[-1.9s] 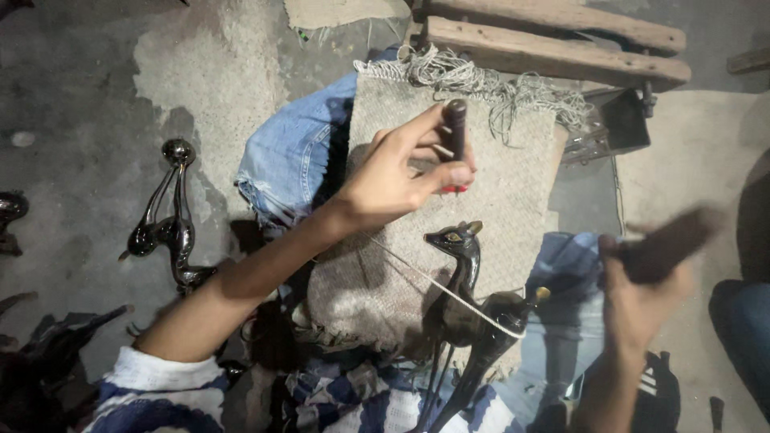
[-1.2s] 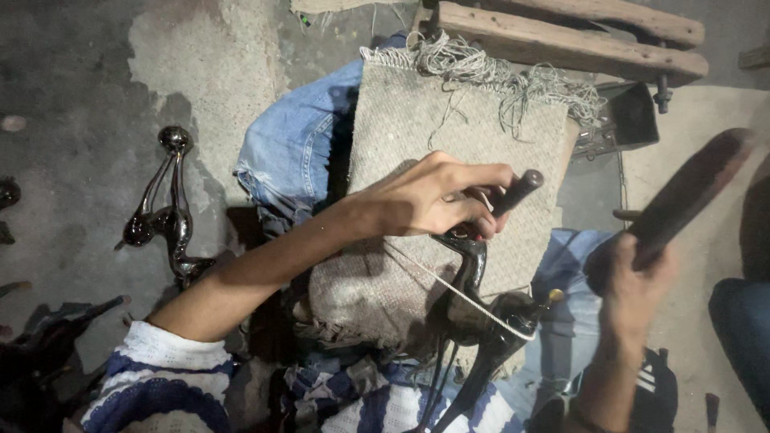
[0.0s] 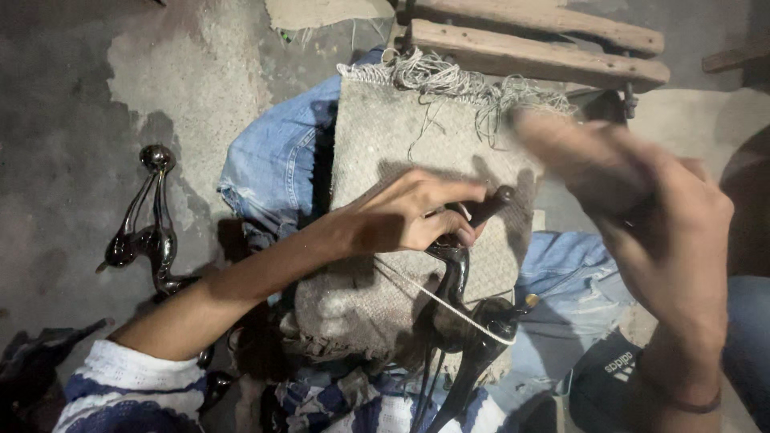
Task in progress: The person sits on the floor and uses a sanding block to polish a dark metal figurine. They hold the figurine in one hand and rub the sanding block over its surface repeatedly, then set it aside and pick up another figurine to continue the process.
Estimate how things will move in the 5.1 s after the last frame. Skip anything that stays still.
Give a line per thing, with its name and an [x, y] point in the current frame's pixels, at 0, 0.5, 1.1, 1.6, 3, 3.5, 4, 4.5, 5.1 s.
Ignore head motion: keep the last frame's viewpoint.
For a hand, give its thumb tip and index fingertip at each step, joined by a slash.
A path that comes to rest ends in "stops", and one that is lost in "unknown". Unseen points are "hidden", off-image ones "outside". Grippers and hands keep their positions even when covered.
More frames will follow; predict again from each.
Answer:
dark metal chisel: [487, 209] [478, 217] [483, 216] [479, 220] [472, 218] [469, 221] [464, 216] [462, 213] [454, 179]
wooden mallet stick: [584, 162] [551, 192] [621, 179] [635, 195] [586, 197] [636, 175] [633, 207] [537, 211] [612, 235]
left hand: [456, 217]/[484, 206] [455, 213]/[481, 202] [452, 216]/[482, 204] [450, 219]/[475, 207] [436, 218]/[470, 206] [429, 217]/[464, 208] [434, 213]/[471, 192] [436, 220]/[457, 220] [445, 205]/[466, 187]
right hand: [594, 209]/[611, 144] [611, 234]/[598, 165] [586, 223]/[608, 156] [610, 231]/[621, 169] [600, 231]/[613, 160] [584, 230]/[602, 164] [600, 236]/[620, 181] [584, 266]/[571, 182] [567, 262]/[584, 256]

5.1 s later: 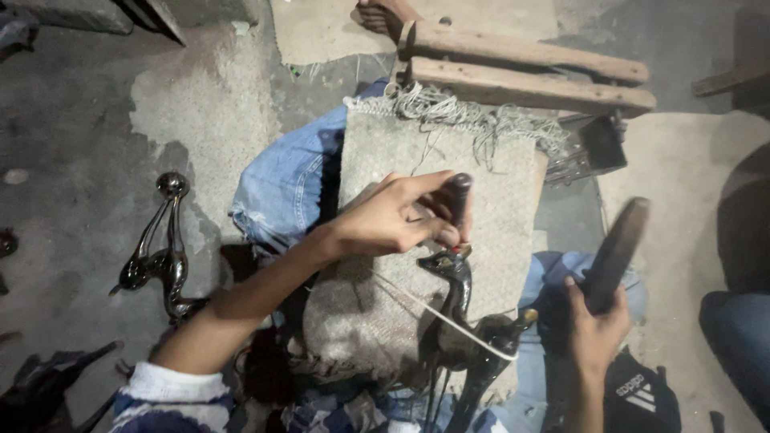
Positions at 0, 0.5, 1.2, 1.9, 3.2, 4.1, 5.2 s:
dark metal chisel: [461, 204] [467, 235] [470, 237] [469, 238] [457, 230] [436, 240] [454, 242]
wooden mallet stick: [615, 255] [645, 210] [651, 239] [655, 228] [648, 240] [512, 237] [535, 212]
left hand: [453, 229]/[472, 212] [454, 248]/[476, 233] [439, 233]/[477, 222] [432, 234]/[472, 226] [440, 244]/[464, 230] [429, 247]/[456, 248] [428, 239]/[461, 229]
right hand: [572, 283]/[589, 276] [577, 250]/[602, 237] [593, 241]/[634, 199] [588, 242]/[593, 221] [585, 265]/[600, 222] [557, 266]/[541, 213] [550, 249]/[558, 186]

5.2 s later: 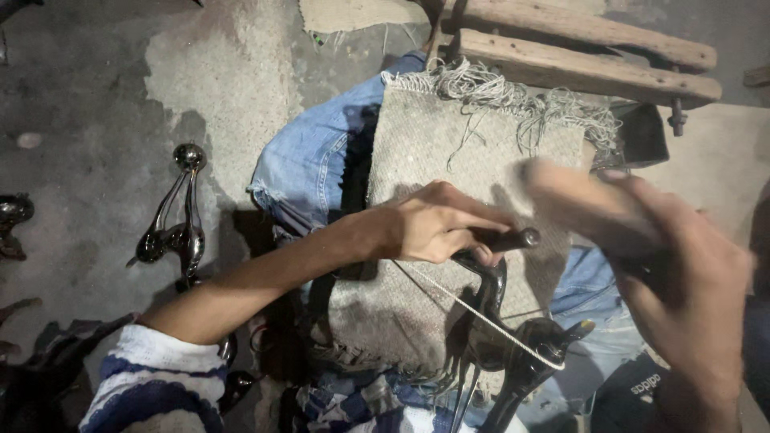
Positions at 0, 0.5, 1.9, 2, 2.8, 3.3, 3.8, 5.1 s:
dark metal chisel: [505, 241] [516, 237] [359, 233] [355, 267] [412, 240] [432, 396] [440, 391] [320, 415]
wooden mallet stick: [596, 214] [736, 239] [617, 293] [595, 303] [575, 267] [570, 297] [525, 406] [525, 406]
dark metal deer figurine: [502, 344] [502, 344] [502, 344] [502, 344] [502, 344] [502, 344] [484, 331] [433, 386]
white cord: [481, 315] [481, 315] [481, 315] [481, 315] [481, 315] [481, 315] [481, 315] [426, 396]
left hand: [476, 235]/[514, 228] [483, 236]/[525, 230] [391, 255]/[388, 235] [384, 279]/[379, 256] [434, 259]/[414, 239] [478, 406]/[465, 387] outside/[437, 422] [361, 422]/[350, 403]
right hand: [613, 256]/[637, 192] [702, 230]/[702, 209] [606, 338]/[658, 307] [607, 345]/[653, 317] [610, 309]/[640, 281] [644, 317]/[652, 286] [568, 339]/[570, 294] outside

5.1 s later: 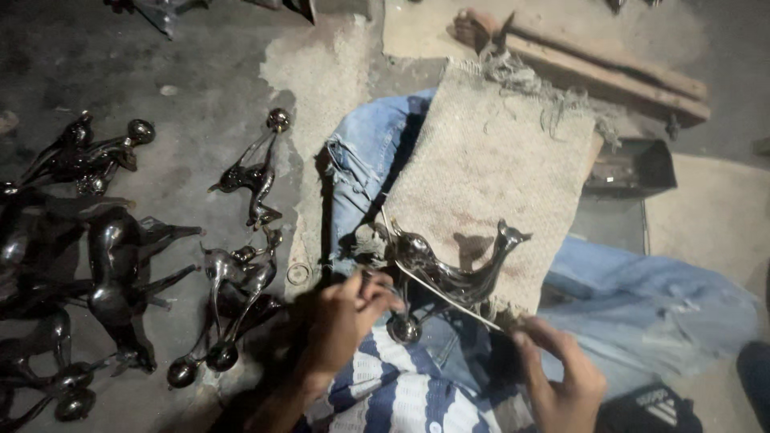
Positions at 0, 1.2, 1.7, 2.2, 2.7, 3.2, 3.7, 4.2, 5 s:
dark metal chisel: [365, 283] [565, 169] [578, 191] [594, 216] [601, 224] [590, 225] [577, 203] [585, 203] [597, 206]
wooden mallet stick: [510, 355] [687, 279] [685, 198] [646, 214] [680, 226] [728, 229] [683, 231] [735, 151] [682, 174]
left hand: [392, 291]/[386, 282] [564, 190]/[568, 181] [562, 210]/[584, 193] [563, 237]/[600, 204] [572, 241]/[597, 235] [555, 241]/[589, 240] [566, 229]/[569, 216] [566, 229]/[585, 195] [578, 234]/[594, 213]
right hand: [521, 338]/[531, 321] [644, 283]/[675, 268] [662, 219]/[703, 176] [660, 249]/[674, 203] [663, 250]/[707, 187] [688, 254]/[693, 207] [640, 241]/[674, 214] [662, 217]/[653, 161] [657, 227]/[681, 175]

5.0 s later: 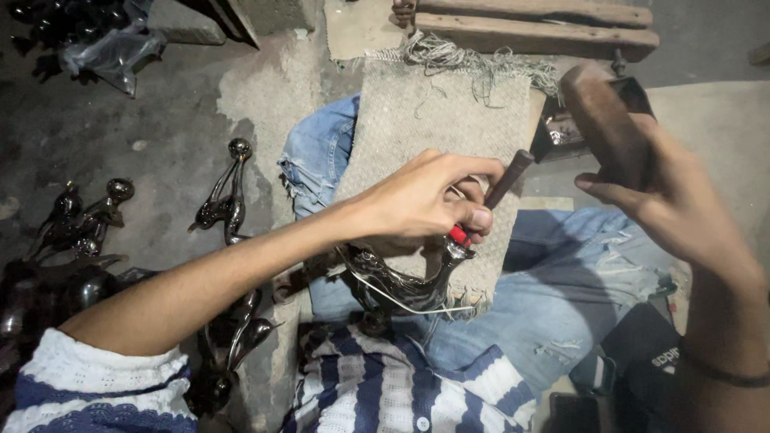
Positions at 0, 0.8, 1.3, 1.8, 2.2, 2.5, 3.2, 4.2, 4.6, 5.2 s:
dark metal chisel: [502, 188] [506, 193] [504, 198] [466, 168] [279, 234] [289, 304] [279, 307] [304, 309] [301, 310] [324, 290]
wooden mallet stick: [608, 130] [589, 172] [673, 131] [653, 191] [533, 270] [466, 337] stops
dark metal deer figurine: [401, 286] [401, 286] [401, 286] [401, 286] [401, 286] [401, 286] [373, 279] [412, 289] stops
white cord: [405, 308] [405, 308] [405, 308] [405, 308] [405, 308] [405, 308] [405, 308] [405, 308] [405, 327] [420, 278]
left hand: [488, 220]/[502, 195] [484, 225]/[501, 196] [483, 238]/[492, 213] [455, 198]/[475, 159] [313, 253]/[313, 241] [324, 302]/[309, 305] [322, 308]/[312, 286] [351, 324]/[339, 286] [360, 303]/[317, 279] [377, 297]/[328, 264]
right hand: [591, 191]/[605, 131] [600, 209]/[589, 149] [624, 178]/[632, 153] [625, 234]/[640, 180] [539, 277]/[559, 252] [462, 278]/[465, 219] [332, 350]/[314, 294] [451, 315]/[472, 288] [441, 356]/[430, 324] [488, 309]/[487, 300]

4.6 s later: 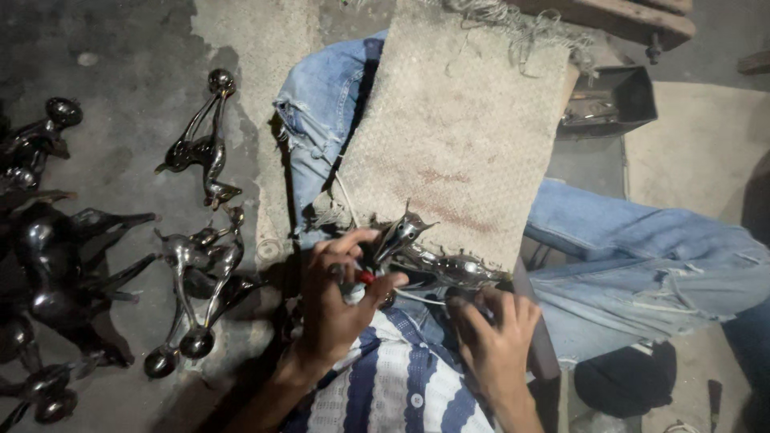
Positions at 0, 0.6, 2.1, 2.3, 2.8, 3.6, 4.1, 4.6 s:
dark metal chisel: [343, 279] [361, 259] [303, 339] [334, 327] [458, 269] [419, 275] [421, 272] [409, 285]
dark metal deer figurine: [436, 265] [438, 263] [419, 261] [419, 261] [419, 261] [388, 268] [392, 266] [404, 267]
white cord: [415, 297] [436, 251] [372, 215] stops
left hand: [403, 276]/[364, 249] [413, 270]/[372, 233] [368, 340]/[333, 312] [359, 396]/[371, 332] [364, 286]/[348, 248] [369, 295]/[370, 273] [376, 299]/[372, 277] [378, 307]/[387, 287]
right hand: [460, 328]/[456, 298] [521, 289]/[523, 281] [386, 348]/[401, 308] [345, 357]/[348, 321] [429, 264]/[504, 257] [392, 257]/[414, 246] [390, 244]/[402, 239] [377, 254]/[382, 252]

